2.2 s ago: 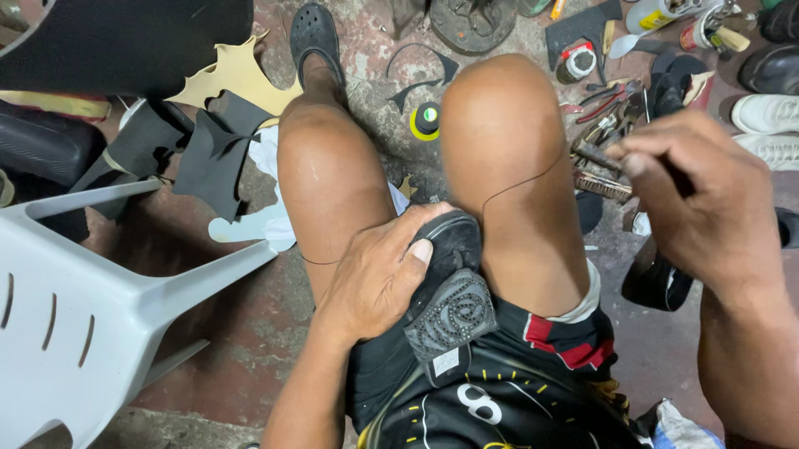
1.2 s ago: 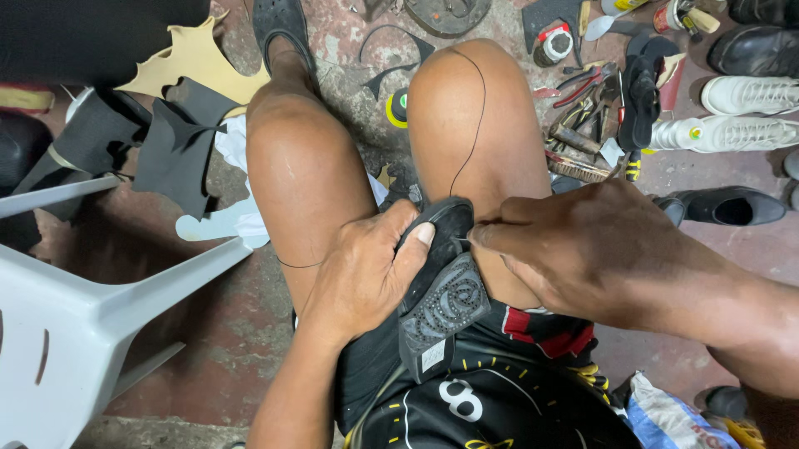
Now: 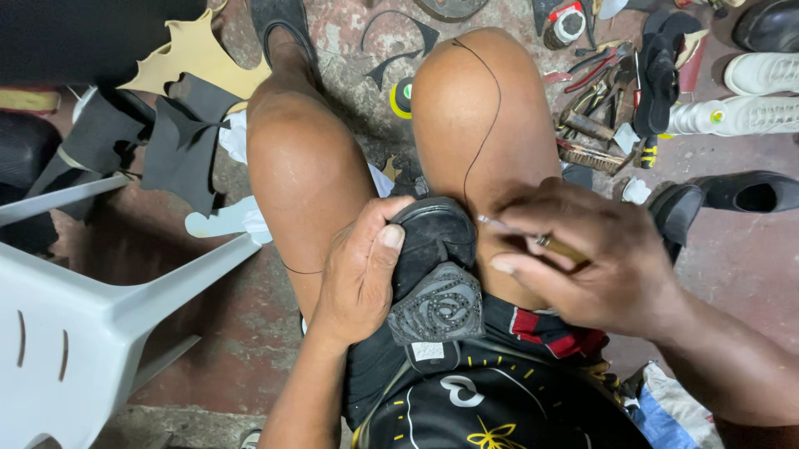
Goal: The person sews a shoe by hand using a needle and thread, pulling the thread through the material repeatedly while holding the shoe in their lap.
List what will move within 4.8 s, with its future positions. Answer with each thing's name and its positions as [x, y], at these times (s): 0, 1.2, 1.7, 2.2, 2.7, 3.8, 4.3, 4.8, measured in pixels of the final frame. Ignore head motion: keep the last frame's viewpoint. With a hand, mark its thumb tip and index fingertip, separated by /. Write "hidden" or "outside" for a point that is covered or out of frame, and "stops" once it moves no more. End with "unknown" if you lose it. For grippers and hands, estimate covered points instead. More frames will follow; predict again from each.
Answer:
black sandal with beaded strap: [434, 277] [482, 297] [455, 307] [462, 314] [453, 278] [423, 311] [435, 313] [436, 318]
sewing awl with wooden handle: [539, 241] [575, 223] [643, 213] [574, 214] [588, 215] [476, 262] [481, 264] [484, 270]
black sewing thread: [479, 152] [468, 202] [509, 250] [507, 258] [496, 239] [331, 277] stops
left hand: [395, 227]/[411, 207] [341, 255]/[360, 207] [435, 266]/[418, 277] [433, 261]/[399, 298] [482, 291]/[429, 213] [373, 259]/[440, 220] [390, 254]/[455, 231] [398, 253]/[461, 239]
right hand: [497, 255]/[502, 217] [565, 240]/[554, 229] [642, 234]/[628, 238] [552, 211]/[551, 229] [580, 198]/[573, 217] [519, 269]/[488, 251] [522, 277]/[493, 258] [507, 279]/[497, 267]

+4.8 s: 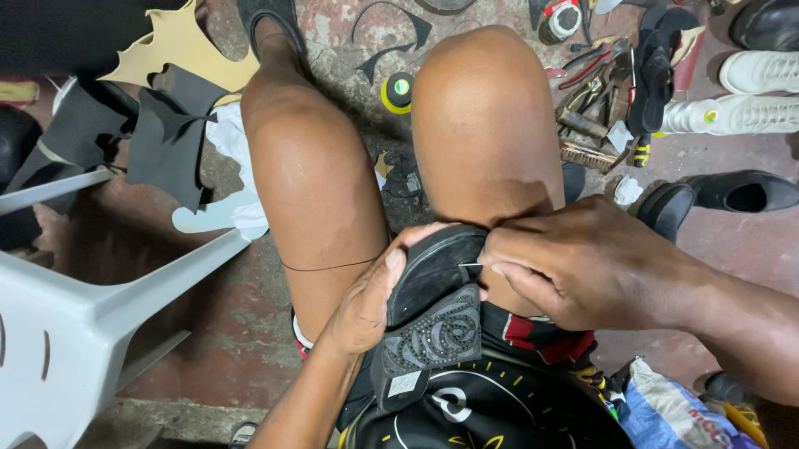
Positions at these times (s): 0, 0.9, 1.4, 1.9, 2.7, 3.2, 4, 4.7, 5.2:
black sandal with beaded strap: [432, 312] [433, 307] [434, 303] [429, 304] [421, 300] [453, 319] [440, 302] [430, 300] [431, 294]
sewing awl with wooden handle: [482, 264] [481, 262] [482, 265] [465, 267] [463, 259] hidden hidden [460, 250] [458, 263]
left hand: [395, 245]/[459, 231] [393, 248]/[448, 222] [387, 250]/[444, 222] [390, 248]/[448, 231] [381, 254]/[423, 228] [459, 362]/[410, 273] [462, 360]/[428, 237] [372, 303]/[432, 218] [390, 290]/[435, 212]
right hand: [505, 273]/[495, 261] [509, 274]/[479, 255] [497, 271]/[474, 255] [483, 277]/[476, 257] [452, 262]/[456, 245] [497, 278]/[493, 276] [469, 306]/[475, 260] [447, 297]/[468, 242] [474, 265]/[481, 270]

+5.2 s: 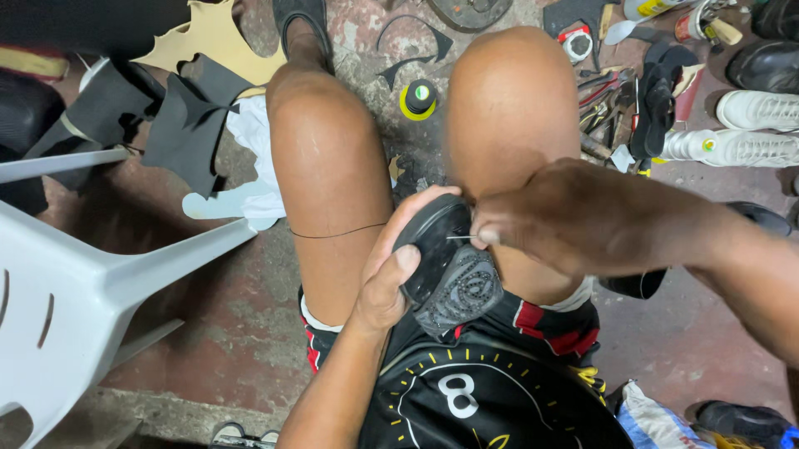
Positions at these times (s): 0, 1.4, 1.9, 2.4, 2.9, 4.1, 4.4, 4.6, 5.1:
black sandal with beaded strap: [446, 264] [441, 260] [443, 260] [447, 257] [441, 261] [498, 305] [505, 312] stops
sewing awl with wooden handle: [472, 237] [464, 235] [463, 233] [461, 228] [483, 238] hidden hidden [555, 240] [553, 249]
left hand: [411, 253]/[450, 192] [396, 241]/[441, 183] [378, 221]/[442, 184] [390, 220]/[444, 187] [391, 225]/[437, 184] [541, 357]/[486, 260] [552, 361]/[489, 263] stops
right hand: [488, 237]/[492, 246] [498, 256]/[478, 228] [506, 268]/[474, 226] [498, 248]/[476, 226] [481, 246]/[460, 224] [545, 261]/[551, 256] [547, 269]/[535, 260] [539, 273]/[526, 262] [546, 287]/[518, 271]

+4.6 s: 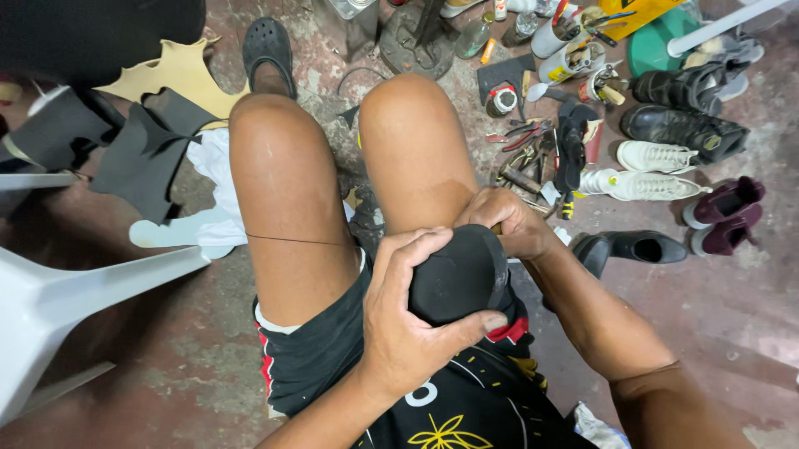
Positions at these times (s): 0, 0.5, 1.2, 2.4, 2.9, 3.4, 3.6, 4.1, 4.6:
black sandal with beaded strap: [459, 277] [462, 280] [455, 269] [420, 271] [416, 269] [404, 260] [406, 260] [407, 259] [407, 252]
sewing awl with wooden handle: [497, 229] [496, 235] [491, 232] hidden [472, 232] [442, 237] [446, 237] [442, 235] [439, 233]
black sewing thread: [300, 241] [300, 241] [300, 241] [273, 244] [301, 256] stops
left hand: [500, 324]/[440, 234] [497, 326]/[444, 239] [487, 317]/[439, 230] [269, 301]/[290, 311] [376, 274]/[378, 254] [375, 266]/[376, 255] [375, 264]/[378, 253] [378, 266]/[377, 251] [378, 247]/[381, 235]
right hand: [486, 257]/[475, 254] [491, 264]/[468, 260] [483, 265]/[472, 253] [459, 259]/[463, 249] [457, 256]/[460, 247] [435, 253]/[429, 241] [435, 253]/[429, 241] [443, 254]/[439, 230] [425, 247]/[433, 221]

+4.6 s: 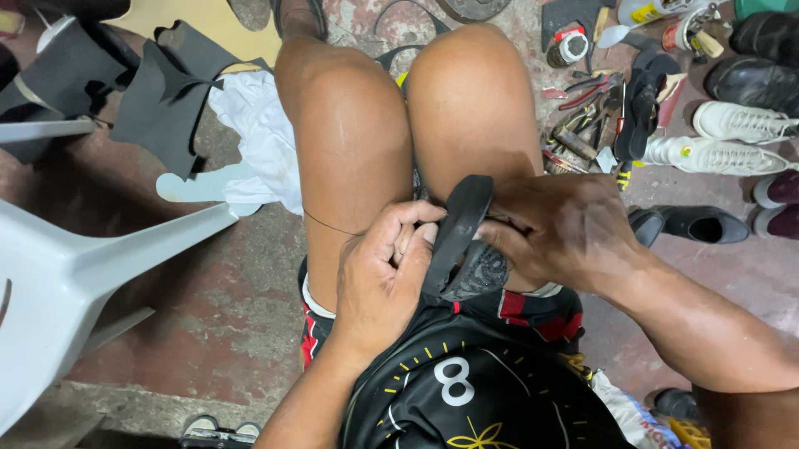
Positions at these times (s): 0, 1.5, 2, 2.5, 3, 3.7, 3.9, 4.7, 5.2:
black sandal with beaded strap: [462, 243] [450, 246] [450, 246] [450, 246] [453, 241] [428, 233] [450, 243] [439, 233] [439, 233]
sewing awl with wooden handle: [497, 220] [490, 188] [447, 202] [523, 217] [477, 197] [476, 245] [504, 178] [485, 240] [512, 210]
black sewing thread: [332, 227] [373, 214] [376, 218] [385, 210] [521, 149] [432, 254] [516, 101] [492, 87] [425, 133]
left hand: [428, 233]/[431, 219] [376, 266]/[356, 232] [387, 283]/[362, 251] [432, 246]/[441, 184] [455, 264]/[405, 178] [462, 274]/[441, 175] [466, 278]/[415, 171] [446, 271]/[407, 183] [349, 239]/[341, 193]
right hand: [479, 235]/[491, 205] [465, 196]/[446, 172] [439, 216]/[440, 200] [516, 252]/[506, 259] [486, 198]/[500, 183] [437, 258]/[438, 235] [475, 184]/[482, 170] [495, 247]/[472, 214] [536, 203]/[532, 196]

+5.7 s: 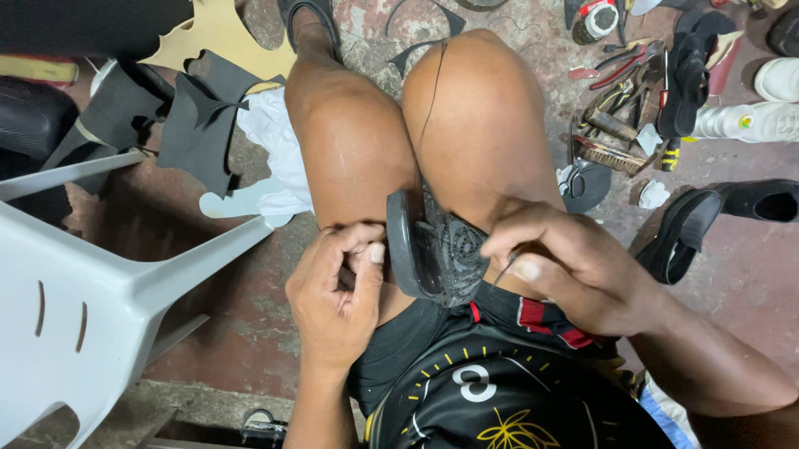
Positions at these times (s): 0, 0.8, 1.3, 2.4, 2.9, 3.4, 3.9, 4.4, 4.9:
black sandal with beaded strap: [433, 252] [415, 248] [432, 257] [443, 255] [447, 253] [446, 254] [446, 254] [464, 248] [485, 269]
sewing awl with wooden handle: [512, 261] [455, 251] [514, 217] [569, 157] [512, 200] [516, 208] [544, 183] [546, 188] [566, 170]
black sewing thread: [424, 127] [363, 242] [444, 199] [520, 190] [382, 258] [396, 267] [384, 234] [313, 221] [366, 296]
left hand: [376, 243]/[372, 232] [301, 243]/[291, 239] [382, 247]/[372, 257] [388, 254]/[381, 237] [414, 264]/[347, 267] [398, 257]/[342, 275] [324, 234]/[307, 226] [491, 282]/[384, 187] [347, 288]/[334, 305]
right hand: [513, 268]/[490, 247] [410, 297]/[427, 201] [515, 227]/[477, 157] [555, 160]/[552, 193] [485, 216]/[491, 235] [469, 224]/[486, 239] [523, 189]/[525, 209] [512, 235]/[530, 204] [551, 192]/[537, 181]

